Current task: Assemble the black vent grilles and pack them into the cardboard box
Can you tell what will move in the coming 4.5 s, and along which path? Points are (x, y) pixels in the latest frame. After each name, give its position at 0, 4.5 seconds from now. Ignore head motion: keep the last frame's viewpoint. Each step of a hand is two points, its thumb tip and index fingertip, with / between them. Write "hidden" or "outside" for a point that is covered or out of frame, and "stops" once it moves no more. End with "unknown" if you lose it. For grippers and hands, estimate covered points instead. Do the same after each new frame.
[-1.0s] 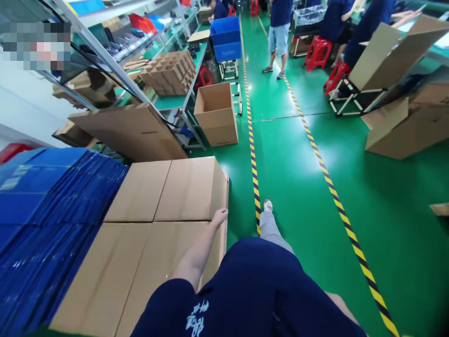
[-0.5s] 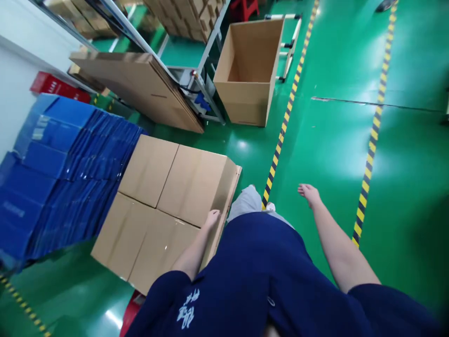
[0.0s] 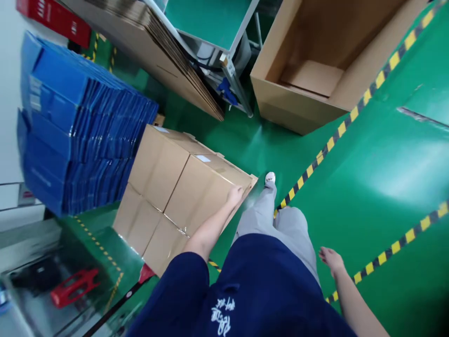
large open cardboard box: (330, 61) (331, 10)
left hand: (246, 181)/(246, 180) (345, 20)/(329, 26)
right hand: (320, 238)/(320, 242) outside

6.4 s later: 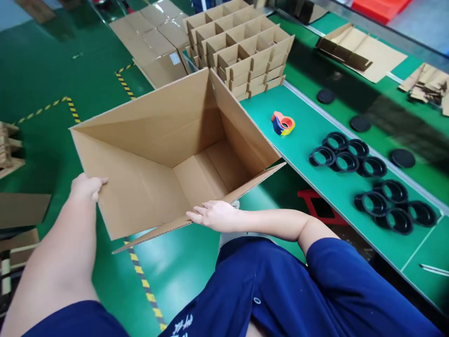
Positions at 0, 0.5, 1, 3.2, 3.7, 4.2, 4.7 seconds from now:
large open cardboard box: (179, 164) (182, 158) (179, 162) (185, 153) stops
round black vent grille: (326, 95) (326, 95) (326, 95) (328, 78) (346, 107) (363, 117) (403, 132)
right hand: (205, 222)/(192, 220) (213, 196)/(209, 198) (248, 233)/(237, 225) (316, 94)/(317, 96) (352, 119)/(344, 127) (344, 124)/(352, 114) (394, 138)/(371, 138)

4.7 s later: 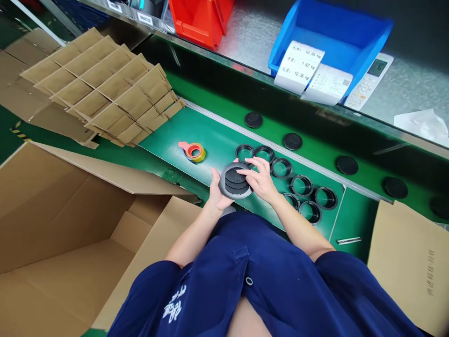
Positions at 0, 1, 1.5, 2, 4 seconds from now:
round black vent grille: (236, 181) (252, 181) (238, 169) (244, 150) (231, 145)
round black vent grille: (253, 120) (253, 120) (253, 120) (253, 120) (238, 110)
left hand: (214, 166)/(237, 161) (233, 167)/(252, 171) (224, 160)/(242, 164) (231, 153)/(229, 158) (209, 153)/(208, 157)
right hand: (247, 176)/(238, 174) (250, 203)/(244, 176) (240, 189)/(237, 159) (239, 163)/(244, 139) (241, 109)/(243, 114)

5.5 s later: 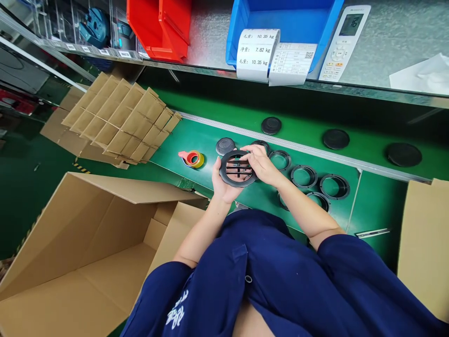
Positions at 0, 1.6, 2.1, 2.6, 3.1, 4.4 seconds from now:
round black vent grille: (238, 168) (255, 146) stops
round black vent grille: (272, 124) (264, 120) (236, 152) (252, 170) (259, 182) (281, 156)
round black vent grille: (336, 139) (336, 139) (336, 139) (336, 139) (336, 139) (314, 127)
left hand: (220, 156)/(239, 152) (248, 176)/(250, 172) (222, 139)/(237, 137) (236, 154)/(253, 151) (250, 167)/(263, 170) (258, 169)/(261, 167)
right hand: (250, 155)/(237, 161) (266, 117)/(270, 119) (245, 147)/(248, 149) (262, 162)/(250, 165) (260, 204)/(255, 177) (316, 129)/(322, 132)

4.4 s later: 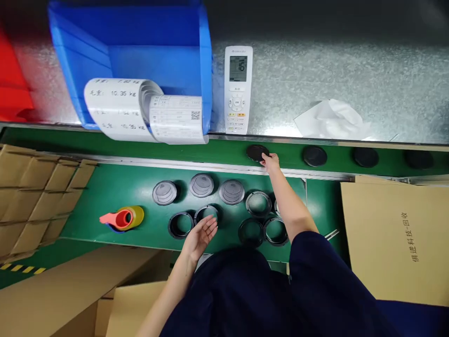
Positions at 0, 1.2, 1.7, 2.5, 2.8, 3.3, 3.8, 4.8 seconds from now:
round black vent grille: (257, 153) (205, 267) (215, 267) (257, 202) (263, 195) stops
round black vent grille: (314, 155) (314, 155) (314, 155) (314, 155) (314, 155) (302, 152) (218, 223) (191, 277)
left hand: (209, 219)/(212, 215) (172, 260)/(203, 243) (175, 259)/(213, 245) (219, 225)/(232, 223) (213, 226)/(224, 226) (216, 223)/(222, 219) (199, 215)/(212, 201) (168, 264)/(194, 253)
right hand: (260, 152)/(267, 153) (215, 269)/(206, 250) (231, 264)/(211, 249) (248, 215)/(256, 191) (252, 197)/(259, 181) (308, 150)/(312, 153) (230, 226)/(229, 219) (197, 304)/(181, 270)

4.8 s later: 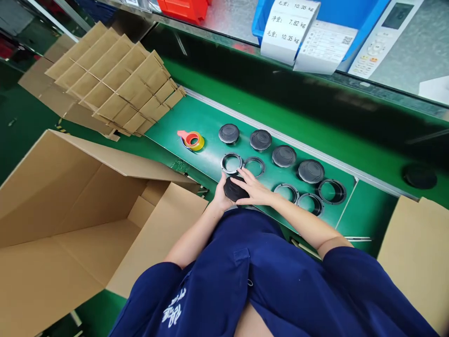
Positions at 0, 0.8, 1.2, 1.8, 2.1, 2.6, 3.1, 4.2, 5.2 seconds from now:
round black vent grille: (236, 188) (227, 161) stops
round black vent grille: (420, 175) (420, 175) (420, 175) (371, 162) (277, 155) (276, 173) (272, 179) (249, 157) (262, 171)
flat printed cardboard sheet: (417, 262) (417, 262) (417, 262) (417, 262) (417, 262) (417, 262) (417, 262) (417, 262) (429, 235)
left hand: (224, 170)/(243, 175) (203, 181)/(208, 179) (211, 168)/(215, 167) (249, 172)/(242, 167) (293, 145)/(286, 142) (270, 150)/(291, 160) (254, 161)/(282, 170) (215, 187)/(222, 187) (376, 228)/(367, 215)
right hand: (236, 206)/(230, 181) (208, 162)/(210, 150) (326, 137)/(326, 138) (404, 144)/(393, 149) (302, 158)/(290, 163) (305, 169)/(286, 166) (296, 186)/(277, 174) (240, 163)/(245, 151) unknown

